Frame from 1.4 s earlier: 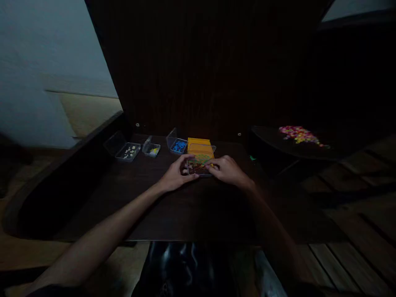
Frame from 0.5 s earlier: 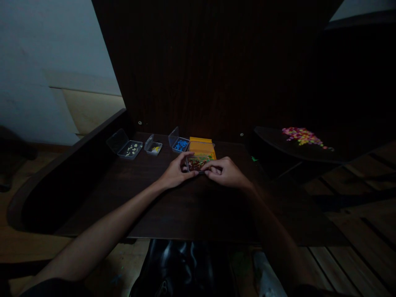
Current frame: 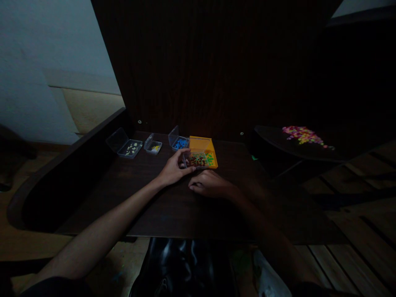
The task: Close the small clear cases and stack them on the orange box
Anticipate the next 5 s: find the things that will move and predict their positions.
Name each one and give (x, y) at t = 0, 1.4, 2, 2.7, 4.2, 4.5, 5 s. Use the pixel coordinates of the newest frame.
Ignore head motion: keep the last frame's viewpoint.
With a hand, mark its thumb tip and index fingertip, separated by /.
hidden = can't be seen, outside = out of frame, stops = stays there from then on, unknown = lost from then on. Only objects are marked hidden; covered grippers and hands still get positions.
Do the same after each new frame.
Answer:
right hand: (193, 188)/(190, 190) (201, 184)/(196, 183) (199, 182)/(197, 184) (205, 165)/(202, 164) (197, 190)/(193, 191) (197, 188)/(193, 190) (199, 190)/(195, 188)

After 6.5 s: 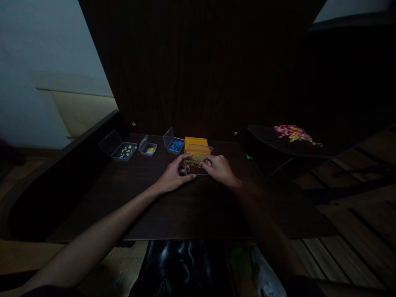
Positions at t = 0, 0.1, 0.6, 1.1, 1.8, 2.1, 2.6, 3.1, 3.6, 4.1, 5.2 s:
clear plastic case of brown beads: (197, 167) (198, 167) (199, 168) (197, 165) (193, 163) stops
left hand: (196, 176)/(193, 157) (197, 176)/(194, 157) (197, 177)/(195, 159) (196, 175)/(193, 156) (194, 172)/(190, 155) stops
right hand: (203, 163)/(201, 163) (203, 164)/(201, 163) (202, 166)/(200, 166) (206, 164)/(200, 163) (196, 175)/(192, 173) (190, 187)/(188, 185) (191, 194)/(186, 190) (189, 194)/(188, 192) (191, 186)/(189, 187) (189, 186)/(189, 186) (188, 190)/(189, 188)

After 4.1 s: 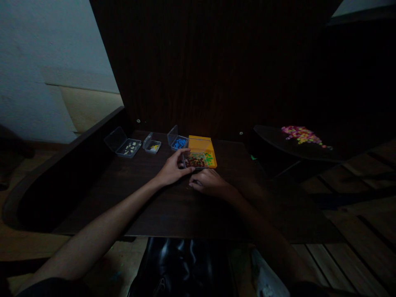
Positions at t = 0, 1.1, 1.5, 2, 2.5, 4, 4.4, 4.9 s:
clear plastic case of brown beads: (194, 160) (194, 160) (194, 160) (195, 162) (201, 166) (196, 162) (199, 164) (201, 166)
left hand: (195, 169)/(192, 151) (195, 169)/(192, 152) (195, 170)/(192, 152) (196, 170)/(192, 153) (201, 176)/(198, 157) (195, 170)/(192, 153) (198, 173)/(195, 155) (201, 176)/(198, 158)
right hand: (191, 185)/(191, 185) (191, 189)/(191, 187) (190, 189)/(190, 188) (199, 172)/(198, 171) (207, 164)/(206, 164) (189, 191)/(187, 191) (199, 166)/(200, 164) (200, 167)/(199, 166)

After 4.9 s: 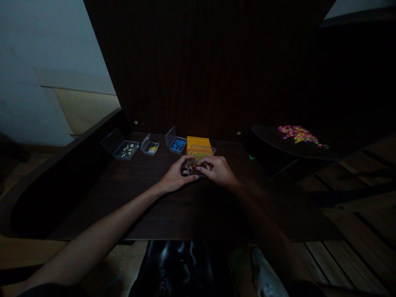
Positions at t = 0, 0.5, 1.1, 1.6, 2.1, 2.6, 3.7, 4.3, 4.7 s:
clear plastic case of brown beads: (199, 167) (200, 168) (200, 169) (200, 169) (201, 169) (201, 168) (199, 179) stops
left hand: (199, 178)/(196, 159) (200, 179)/(197, 161) (200, 180)/(197, 161) (200, 180)/(197, 161) (200, 179)/(197, 160) (197, 179)/(187, 163) (194, 189)/(201, 165) (194, 191)/(202, 176) (193, 192)/(200, 177)
right hand: (198, 168)/(197, 167) (198, 168)/(194, 167) (199, 168)/(196, 167) (199, 170)/(193, 169) (207, 160)/(199, 157) (214, 160)/(214, 140) (201, 192)/(203, 174) (200, 193)/(197, 171) (199, 192)/(196, 171)

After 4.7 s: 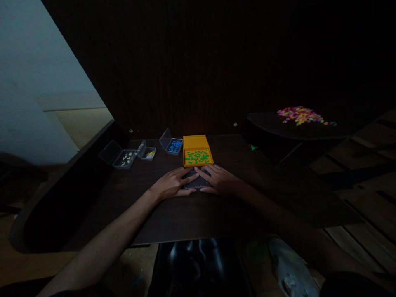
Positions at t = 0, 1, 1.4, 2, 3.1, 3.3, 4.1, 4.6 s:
left hand: (193, 191)/(199, 175) (193, 192)/(201, 175) (193, 191)/(202, 176) (191, 186)/(191, 161) (184, 162)/(188, 159) (184, 163)/(188, 159) (180, 161)/(178, 148) (180, 162)/(181, 151)
right hand: (200, 191)/(195, 170) (203, 190)/(195, 175) (206, 191)/(195, 182) (209, 187)/(206, 166) (206, 142)/(206, 143) (206, 138)/(208, 140) (213, 149)/(213, 148) (214, 154)/(210, 152)

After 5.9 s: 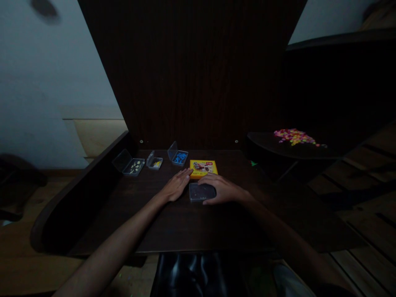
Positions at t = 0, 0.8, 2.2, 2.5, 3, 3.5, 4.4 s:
clear plastic case of brown beads: (202, 192) (205, 165) (220, 160) (220, 160) (222, 156) (225, 151) (227, 149)
orange box of green beads: (204, 169) (204, 169) (218, 163) (217, 163) (220, 159) (222, 154) (223, 154)
left hand: (190, 176)/(194, 171) (188, 174)/(190, 166) (187, 174)/(190, 169) (188, 175)/(192, 172) (188, 176)/(193, 176) stops
right hand: (204, 205)/(196, 188) (205, 172)/(199, 157) (220, 173)/(215, 151) (219, 171)/(212, 160) (223, 167)/(212, 161) (229, 162)/(218, 156) (222, 161)/(219, 146)

